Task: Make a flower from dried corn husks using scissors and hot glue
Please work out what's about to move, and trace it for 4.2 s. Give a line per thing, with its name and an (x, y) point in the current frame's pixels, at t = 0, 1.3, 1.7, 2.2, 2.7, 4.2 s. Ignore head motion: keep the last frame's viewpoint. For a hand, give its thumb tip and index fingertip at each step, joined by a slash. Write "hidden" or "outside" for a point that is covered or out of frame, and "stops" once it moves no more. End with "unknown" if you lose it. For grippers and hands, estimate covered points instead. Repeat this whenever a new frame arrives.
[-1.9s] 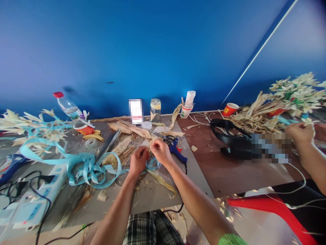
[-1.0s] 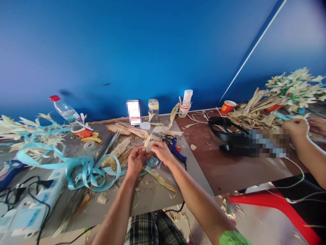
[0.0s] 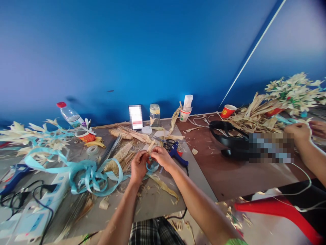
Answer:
right hand: (151, 155)/(152, 156) (149, 152)/(152, 158) (149, 151)/(154, 159) (150, 151)/(149, 150) (150, 153)/(152, 159) (152, 149)/(152, 153)

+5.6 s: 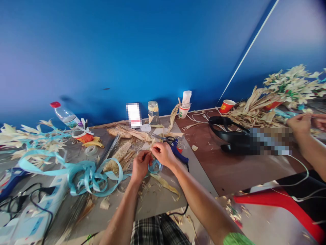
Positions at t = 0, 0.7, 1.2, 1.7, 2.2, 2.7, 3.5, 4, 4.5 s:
small corn husk flower: (152, 145) (147, 144) (142, 144) (141, 143) (142, 143) (140, 143) (143, 144) stops
blue hot glue gun: (176, 150) (176, 150) (176, 150) (168, 153) (172, 152) (181, 148) (159, 153) stops
left hand: (151, 154)/(152, 155) (147, 150)/(147, 153) (140, 149)/(141, 151) (141, 149)/(141, 151) (141, 150)/(141, 151) (140, 150)/(141, 152) (142, 151)/(143, 152) stops
right hand: (152, 148)/(155, 154) (154, 143)/(155, 149) (158, 139)/(158, 139) (174, 154)/(176, 148) (177, 154)/(179, 151) (181, 146)/(176, 141) (157, 159)/(159, 157) (157, 159)/(161, 159) (158, 157)/(161, 158)

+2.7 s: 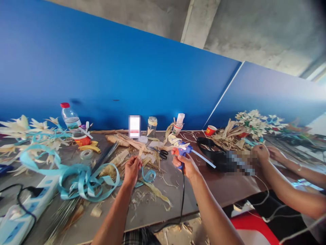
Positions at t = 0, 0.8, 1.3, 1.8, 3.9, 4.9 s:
blue hot glue gun: (183, 152) (162, 158) (161, 159) (161, 159) (168, 156) (166, 158)
right hand: (178, 156)/(174, 152) (155, 167)/(156, 167) (155, 167)/(157, 168) (155, 165)/(157, 168) (163, 157)/(162, 157) (168, 155)/(167, 152)

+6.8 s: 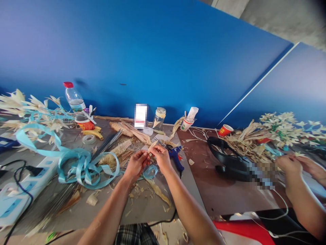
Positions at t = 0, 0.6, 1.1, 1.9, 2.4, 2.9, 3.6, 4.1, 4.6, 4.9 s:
small corn husk flower: (151, 147) (152, 147) (151, 148) (149, 148) (151, 147) (149, 148) (150, 149) (145, 143) (146, 144) (143, 143)
right hand: (150, 149)/(151, 153) (151, 148)/(152, 153) (149, 149)/(150, 154) (148, 153)/(147, 154) (149, 151)/(149, 152) (149, 153)/(149, 152) (146, 152)/(149, 154) (154, 150)/(151, 145) (152, 149)/(153, 146) (147, 155)/(149, 143)

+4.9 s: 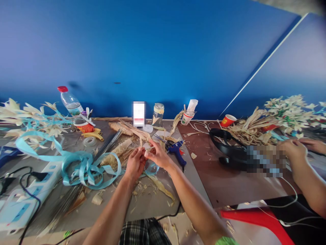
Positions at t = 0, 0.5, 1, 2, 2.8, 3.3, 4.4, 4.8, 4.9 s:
small corn husk flower: (142, 142) (136, 141) (139, 142) (143, 142) (149, 145) (154, 145) (147, 143) stops
left hand: (144, 148)/(144, 149) (140, 148)/(139, 149) (141, 148)/(143, 147) (143, 148)/(144, 149) (149, 151)/(146, 145) (152, 153)/(150, 149) (149, 152)/(147, 150) stops
right hand: (147, 152)/(149, 141) (159, 144)/(160, 133) (161, 139)/(160, 150) (155, 143)/(155, 150) (151, 147)/(150, 147) (153, 145)/(155, 150) (151, 147)/(150, 148) (148, 152)/(148, 152) (151, 149)/(151, 150)

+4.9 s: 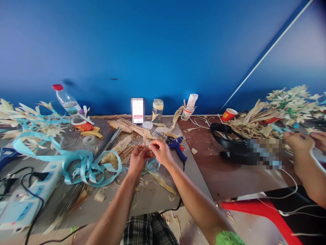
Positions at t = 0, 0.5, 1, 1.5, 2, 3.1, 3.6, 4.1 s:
small corn husk flower: (145, 140) (144, 140) (151, 140) (147, 140) (148, 139) (151, 141) (151, 142) (150, 145)
left hand: (148, 148)/(145, 147) (148, 148)/(146, 147) (150, 148)/(149, 148) (149, 147)/(147, 149) (148, 147)/(149, 150) (151, 149)/(149, 149) (151, 149)/(150, 150) (152, 150)/(152, 150)
right hand: (151, 145)/(151, 147) (155, 141)/(156, 144) (152, 142)/(153, 145) (155, 140)/(152, 141) (154, 140)/(154, 144) (153, 142)/(152, 144) stops

